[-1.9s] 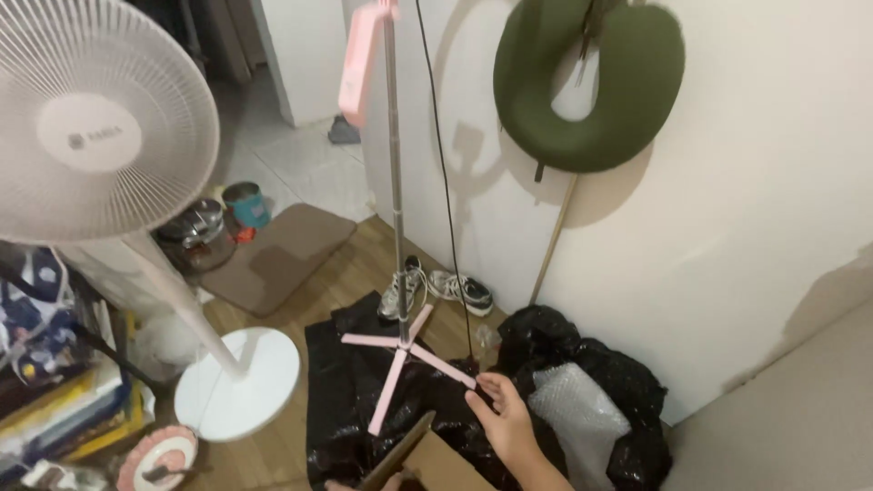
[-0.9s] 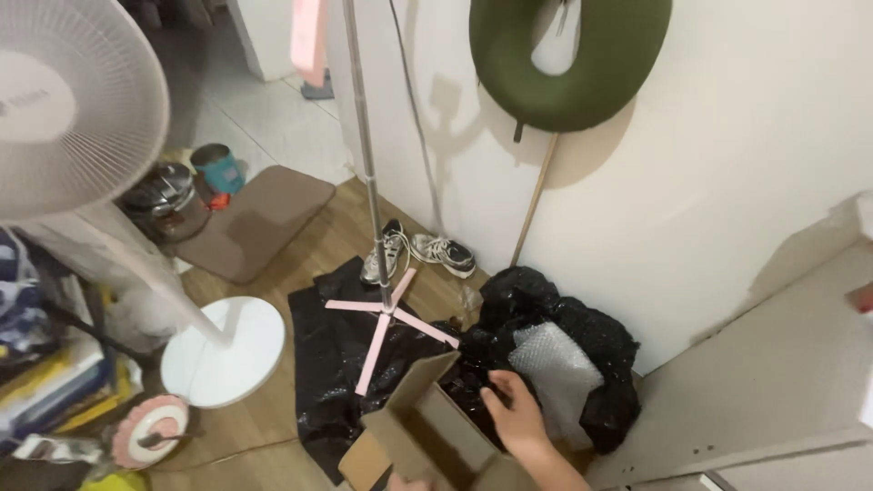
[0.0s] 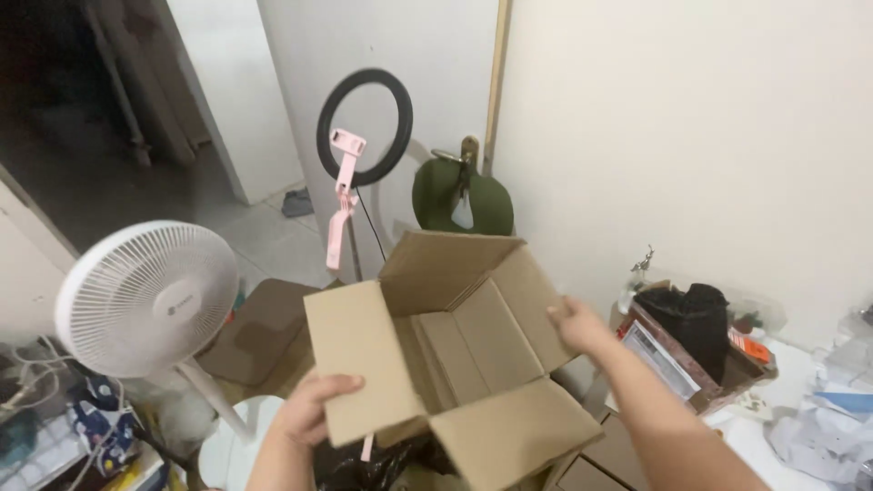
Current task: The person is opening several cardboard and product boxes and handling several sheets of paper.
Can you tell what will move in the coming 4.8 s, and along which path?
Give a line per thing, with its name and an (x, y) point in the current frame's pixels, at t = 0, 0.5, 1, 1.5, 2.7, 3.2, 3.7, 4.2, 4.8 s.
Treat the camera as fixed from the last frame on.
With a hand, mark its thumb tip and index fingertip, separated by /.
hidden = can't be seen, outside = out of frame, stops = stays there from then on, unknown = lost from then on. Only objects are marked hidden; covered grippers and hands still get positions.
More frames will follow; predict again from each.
large open brown cardboard box: (450, 355) (421, 300) (418, 345) (466, 334) (487, 333) (527, 364) (530, 351) stops
small red parcel box with shipping label and black plastic: (682, 352) (682, 352) (682, 352) (640, 310) (731, 198) (632, 241) (607, 256) (575, 306) (588, 290)
left hand: (353, 382)/(365, 363) (290, 305)/(333, 304) (347, 324)/(338, 315) (384, 330)/(369, 296) (408, 303)/(408, 274) (463, 319)/(451, 295) (473, 339)/(449, 317) (477, 351)/(457, 323) (483, 349)/(453, 311)
right hand: (550, 307)/(563, 298) (538, 259)/(519, 267) (530, 320)/(504, 331) (612, 310)/(640, 287) (760, 271)/(776, 265) (628, 294)/(642, 288) (587, 337)/(587, 318) (576, 362)/(585, 357) (574, 358)/(586, 353)

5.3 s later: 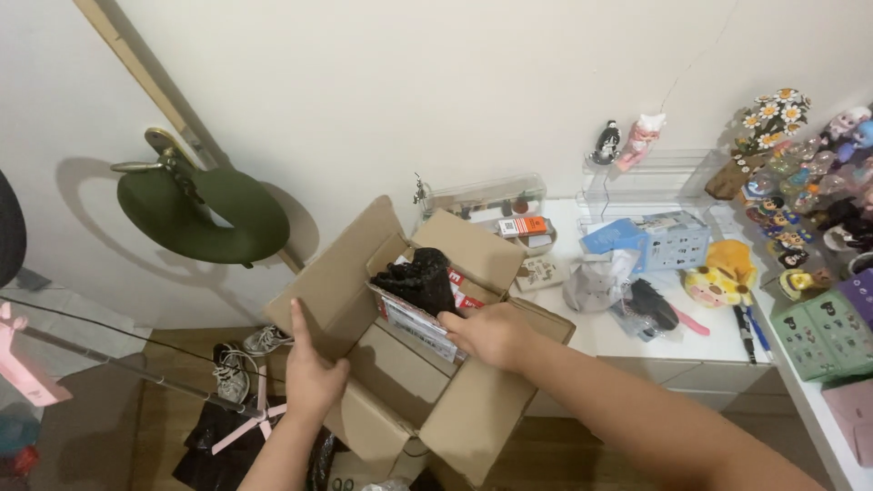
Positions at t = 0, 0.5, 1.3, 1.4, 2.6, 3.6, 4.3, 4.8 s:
large open brown cardboard box: (416, 352) (410, 361) (420, 372) (422, 362) (393, 357) (341, 354) (321, 397) (347, 348)
small red parcel box with shipping label and black plastic: (423, 307) (416, 311) (409, 316) (403, 318) (365, 320) (309, 302) (305, 351) (344, 306)
left hand: (341, 363)/(290, 298) (337, 376)/(280, 339) (348, 395)/(346, 382) (349, 398)/(343, 387) (353, 415)/(352, 415) (316, 399)/(302, 405) (297, 451)/(313, 453) (315, 392)/(307, 395)
right hand: (451, 338)/(455, 327) (450, 341)/(438, 324) (451, 348)/(456, 303) (462, 358)/(502, 293) (455, 352)/(468, 304) (431, 313)/(427, 308) (396, 377)/(398, 374) (412, 358)/(422, 353)

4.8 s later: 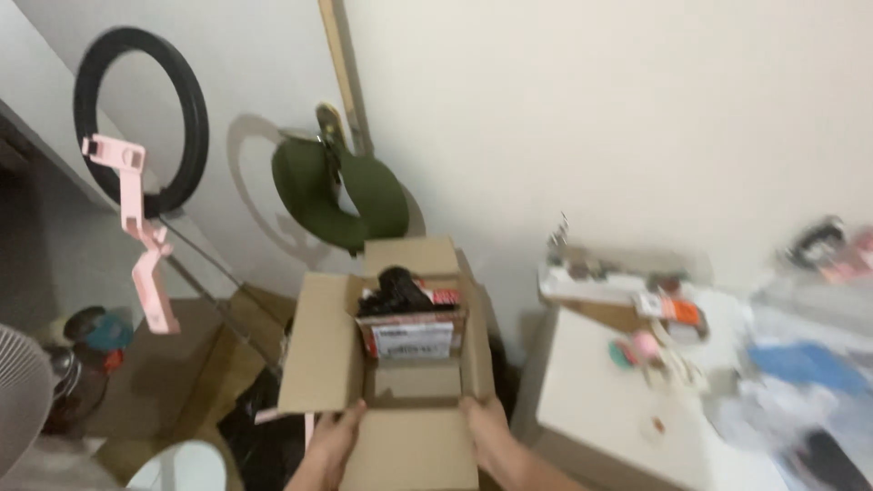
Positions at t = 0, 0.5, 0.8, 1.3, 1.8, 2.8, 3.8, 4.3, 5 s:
large open brown cardboard box: (402, 366) (424, 353) (431, 354) (417, 332) (418, 330) (431, 332) (431, 332) hidden hidden
small red parcel box with shipping label and black plastic: (409, 322) (438, 328) (446, 332) (430, 311) (432, 309) hidden (507, 355) hidden hidden
left hand: (358, 399)/(348, 398) (397, 385)/(390, 383) (404, 382)/(399, 377) (398, 358)/(390, 353) (396, 356)/(386, 352) (433, 309)/(413, 295) (719, 277)/(709, 257) outside outside
right hand: (462, 397)/(471, 394) (465, 392)/(480, 398) (465, 391)/(480, 401) (449, 361)/(466, 368) (450, 365)/(454, 373) (446, 305)/(450, 303) outside outside unknown

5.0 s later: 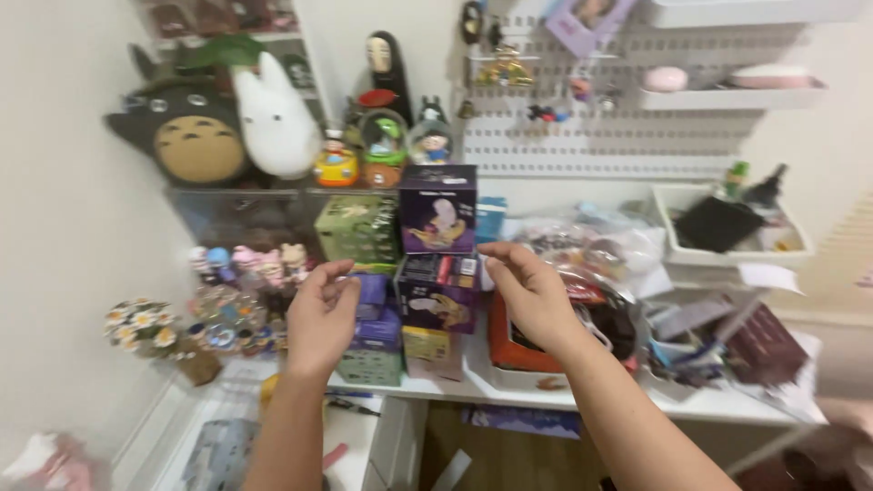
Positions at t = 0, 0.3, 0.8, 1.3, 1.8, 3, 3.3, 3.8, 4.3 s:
clear plastic bag: (587, 245) (587, 245) (587, 245) (672, 218) (675, 180) (627, 145) (629, 118) (702, 173) (550, 282)
left hand: (357, 283)/(353, 266) (405, 288)/(403, 273) (505, 293)/(504, 279) (570, 230)/(534, 239) (554, 196)/(554, 197) (538, 147)/(540, 138) (539, 118)/(544, 111) (591, 173)/(580, 150) (408, 307)/(394, 287)
right hand: (492, 265)/(482, 253) (579, 290)/(570, 278) (681, 275)/(712, 262) (693, 227)/(694, 202) (711, 162)/(697, 140) (609, 229)/(626, 180) (602, 226)/(617, 176) (751, 123)/(678, 103) (500, 223)/(486, 210)

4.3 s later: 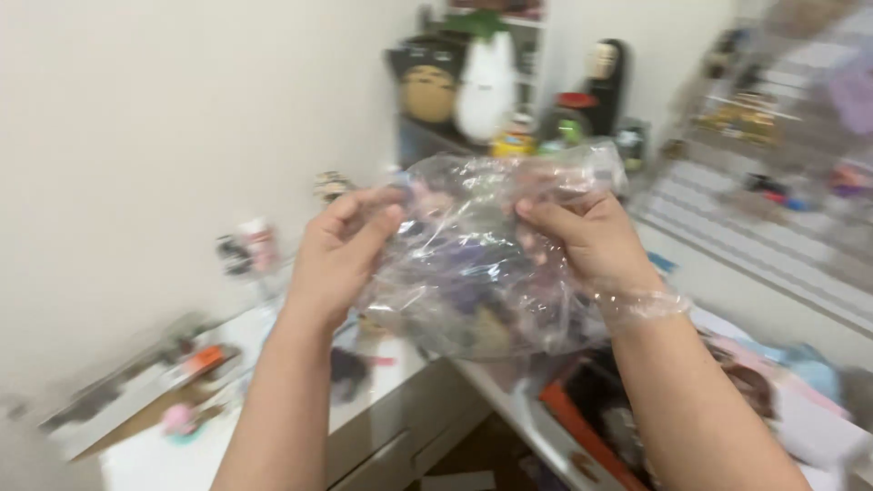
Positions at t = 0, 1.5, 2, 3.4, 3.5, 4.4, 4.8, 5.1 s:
clear plastic bag: (491, 252) outside outside hidden hidden hidden hidden hidden
left hand: (395, 215)/(401, 200) outside outside (723, 340)/(727, 328) (719, 344)/(721, 332) (584, 385)/(568, 390) (574, 388)/(568, 392) (568, 386)/(564, 390)
right hand: (524, 210)/(520, 192) outside outside (859, 386)/(849, 370) (821, 402)/(819, 385) outside (824, 452)/outside (834, 448)/(847, 470)

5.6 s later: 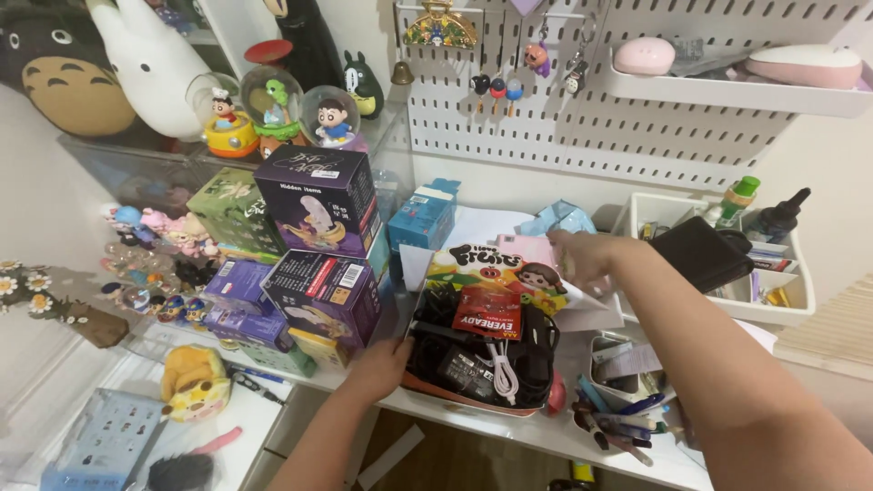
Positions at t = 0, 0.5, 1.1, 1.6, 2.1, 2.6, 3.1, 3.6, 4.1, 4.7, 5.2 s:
small pink product box: (532, 250) (537, 187) (477, 271) (518, 253) (516, 270) (456, 286) (477, 276) (481, 284) (484, 287) (489, 293) (479, 294)
left hand: (407, 340)/(406, 347) (412, 342)/(404, 354) (484, 315)/(450, 260) (532, 327)/(476, 241) (514, 320)/(471, 251) (485, 331)/(401, 257) (481, 339)/(421, 247) (477, 368)/(445, 237) (482, 346)/(467, 265) (487, 350)/(479, 285) (484, 334)/(454, 277)
right hand: (580, 290)/(550, 236) (581, 221)/(560, 158) (524, 252)/(502, 255) (520, 271)/(579, 218) (510, 275)/(582, 226) (557, 296)/(646, 298) (560, 282)/(549, 267) (562, 259)/(548, 265) (516, 279)/(505, 279) (519, 298)/(528, 241) (525, 292)/(512, 282)

